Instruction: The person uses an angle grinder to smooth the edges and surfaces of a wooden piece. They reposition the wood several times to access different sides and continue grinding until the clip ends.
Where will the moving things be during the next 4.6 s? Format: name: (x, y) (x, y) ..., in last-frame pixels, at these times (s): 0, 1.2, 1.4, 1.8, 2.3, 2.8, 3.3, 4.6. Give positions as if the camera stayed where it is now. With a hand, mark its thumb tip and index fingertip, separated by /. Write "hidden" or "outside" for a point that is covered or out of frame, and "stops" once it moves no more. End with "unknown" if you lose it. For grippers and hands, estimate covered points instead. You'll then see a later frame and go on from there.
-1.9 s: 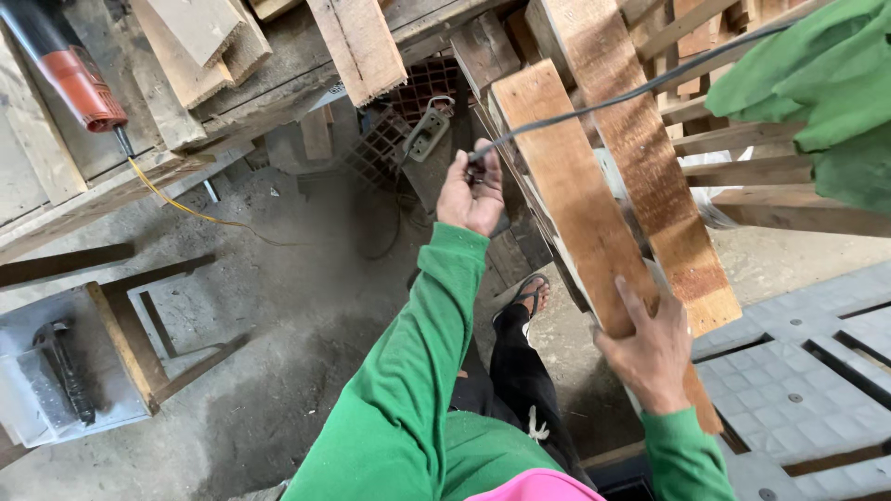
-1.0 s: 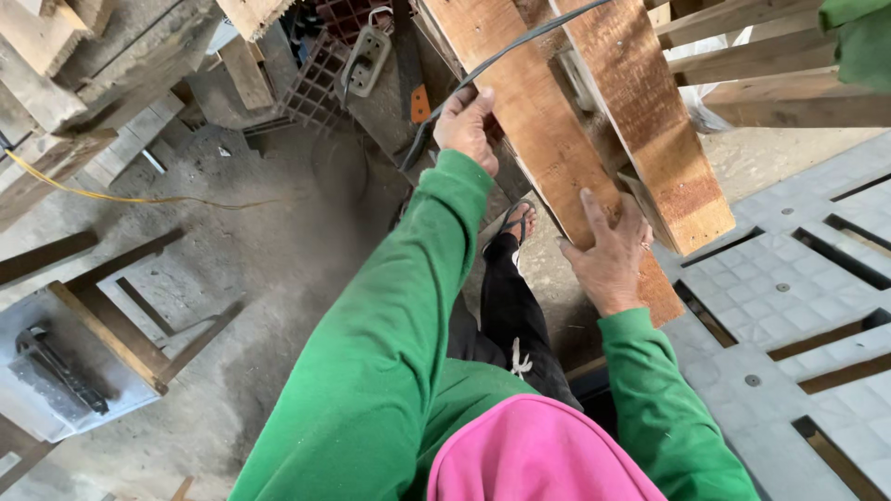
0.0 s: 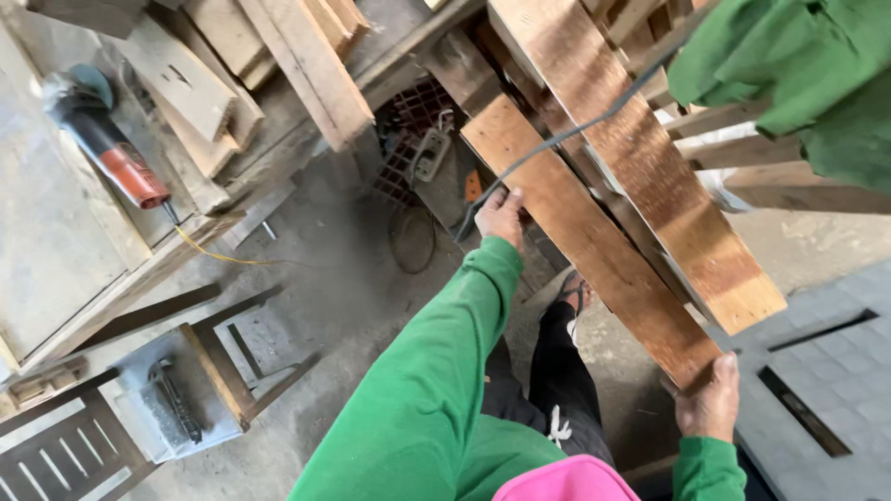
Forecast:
left hand: (518, 189)/(519, 184) (490, 200)/(505, 200) (492, 307)/(489, 291) (497, 378)/(489, 353) outside outside outside (104, 181)/(92, 165)
right hand: (730, 353)/(717, 335) (742, 390)/(708, 370) (664, 408)/(656, 398) (665, 464)/(665, 450) (505, 492)/(494, 456) outside outside outside

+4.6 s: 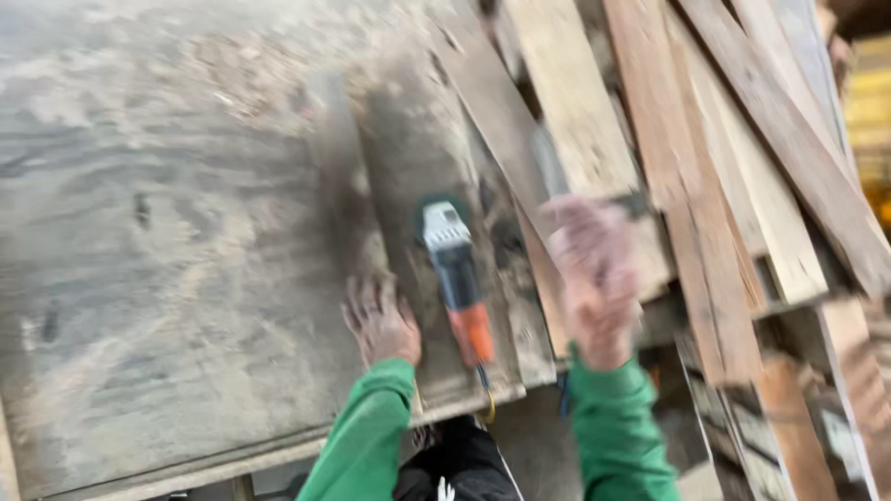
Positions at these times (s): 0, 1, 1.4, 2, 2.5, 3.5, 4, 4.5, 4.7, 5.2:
weathered pallet board with three grey blocks: (574, 97) (440, 174) (179, 344) (3, 341) (74, 300) (155, 319) (158, 314) (150, 333) (144, 343) (143, 356)
left hand: (403, 295)/(387, 270) (405, 303)/(394, 270) (225, 366)/(203, 350) outside (32, 302)/(28, 302) (95, 358)/(93, 357) (95, 343)/(99, 341) (86, 362)/(91, 357) (86, 377)/(76, 373) (60, 387)/(45, 386)
right hand: (561, 239)/(574, 204) (523, 288)/(487, 247) (284, 413)/(278, 321) (116, 397)/(133, 302) (181, 200)/(195, 177) (253, 227)/(267, 198) (253, 230)/(266, 201) (228, 255)/(241, 236) (236, 257)/(249, 234) (219, 274)/(231, 243)

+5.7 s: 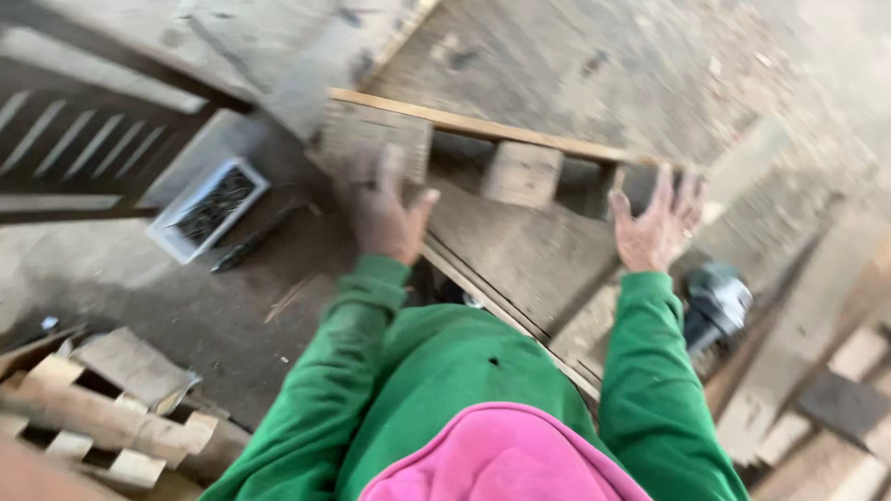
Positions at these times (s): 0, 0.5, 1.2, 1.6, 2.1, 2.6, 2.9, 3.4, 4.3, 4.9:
orange and black angle grinder: (710, 315) (710, 315) (710, 315) (692, 322) (716, 323) (633, 190) (476, 181) (347, 152) (380, 157) (426, 164)
left hand: (433, 194)/(392, 146) (423, 184)/(376, 116) (418, 187)/(372, 116) (422, 181)/(383, 115) (600, 358)/(640, 325) (550, 315)/(554, 285) (428, 275)/(416, 202) (349, 155)/(368, 157) (383, 157)/(399, 161) (432, 165)/(445, 174)
right hand: (621, 197)/(667, 173) (693, 181)/(716, 158) (707, 306)/(724, 299) (646, 337)/(669, 341) (680, 350)/(672, 332) (575, 237)/(576, 228) (427, 250)/(459, 219) (329, 228)/(379, 167) (360, 231)/(416, 164) (401, 234)/(458, 175)

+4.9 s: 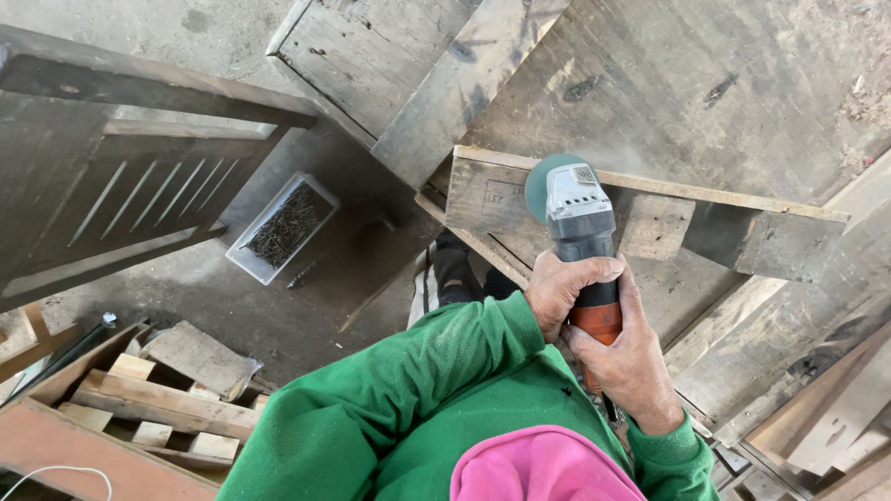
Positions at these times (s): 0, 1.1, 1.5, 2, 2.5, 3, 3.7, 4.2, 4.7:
orange and black angle grinder: (585, 248) (499, 256) (488, 259) (504, 250) (510, 246) (491, 270) (511, 258) (519, 270) (497, 288)
left hand: (611, 266)/(611, 262) (527, 277)/(530, 268) (518, 273)/(521, 262) (535, 271)/(536, 261) (541, 257)/(541, 253) (524, 270)/(519, 255) (542, 270)/(540, 257) (547, 287)/(549, 270) (525, 302)/(529, 286)
right hand: (571, 331)/(620, 259) (503, 346)/(540, 256) (494, 346)/(528, 256) (505, 338)/(542, 262) (526, 337)/(542, 253) (512, 347)/(522, 256) (532, 345)/(546, 256) (546, 353)/(562, 263) (526, 367)/(539, 275)

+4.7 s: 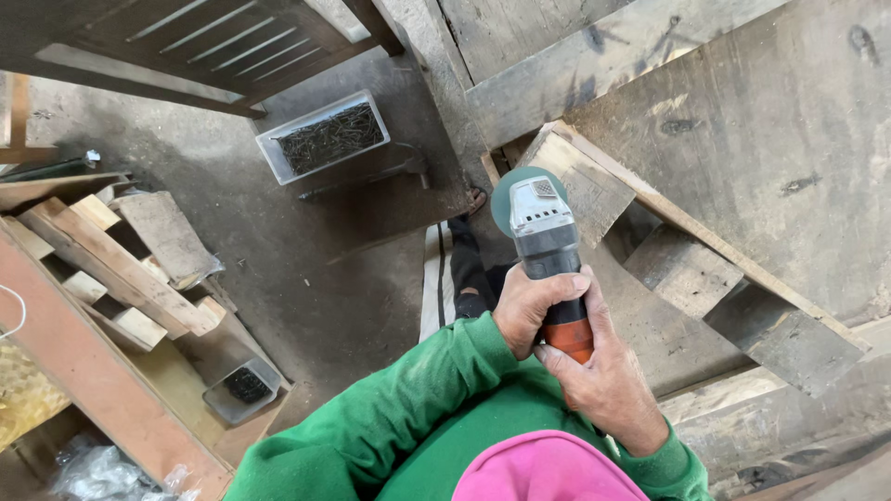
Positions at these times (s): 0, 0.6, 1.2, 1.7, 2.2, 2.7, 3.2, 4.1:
orange and black angle grinder: (550, 260) (552, 279) (578, 301) (596, 311) (608, 318) (618, 324) (627, 309) (526, 258)
left hand: (579, 282)/(583, 271) (581, 305)/(581, 291) (608, 328)/(605, 311) (627, 341)/(621, 322) (641, 348)/(636, 328) (654, 357)/(645, 329) (663, 355)/(660, 338) (557, 287)/(552, 269)
right hand: (545, 348)/(593, 267) (550, 367)/(593, 289) (575, 383)/(619, 310) (591, 393)/(634, 322) (601, 398)/(643, 329) (609, 404)/(654, 338) (585, 390)/(638, 340) (505, 343)/(558, 278)

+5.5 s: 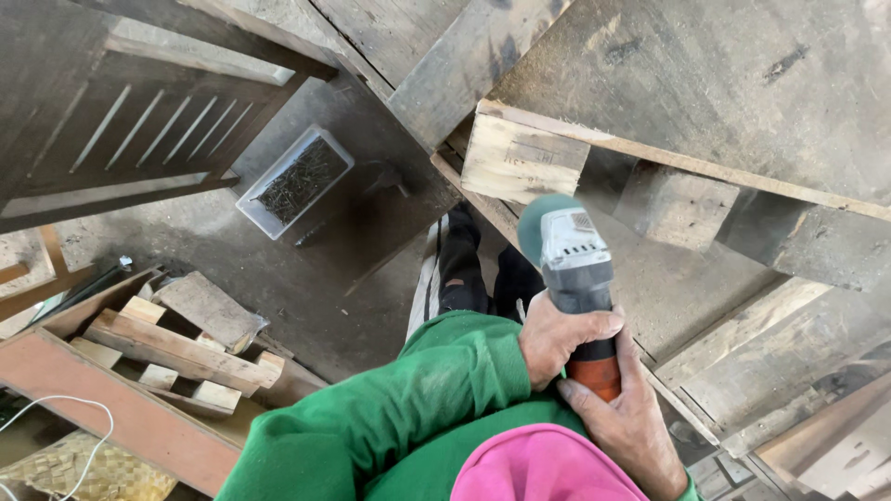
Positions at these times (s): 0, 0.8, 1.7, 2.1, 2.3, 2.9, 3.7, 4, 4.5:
orange and black angle grinder: (578, 289) (552, 274) (543, 206) (527, 192) (520, 209) (512, 202) (525, 227) (529, 226) (525, 217)
left hand: (614, 320)/(610, 304) (589, 290)/(591, 274) (570, 238)/(571, 228) (555, 221)/(561, 215) (549, 218)/(551, 202) (542, 216)/(544, 210) (556, 241)/(557, 226) (558, 240)/(555, 218) (557, 235)/(557, 226)
right hand: (566, 380)/(612, 313) (542, 357)/(596, 281) (536, 311)/(581, 246) (525, 304)/(570, 231) (518, 302)/(562, 221) (515, 303)/(559, 218) (527, 327)/(572, 244) (535, 324)/(578, 242) (525, 313)/(564, 237)

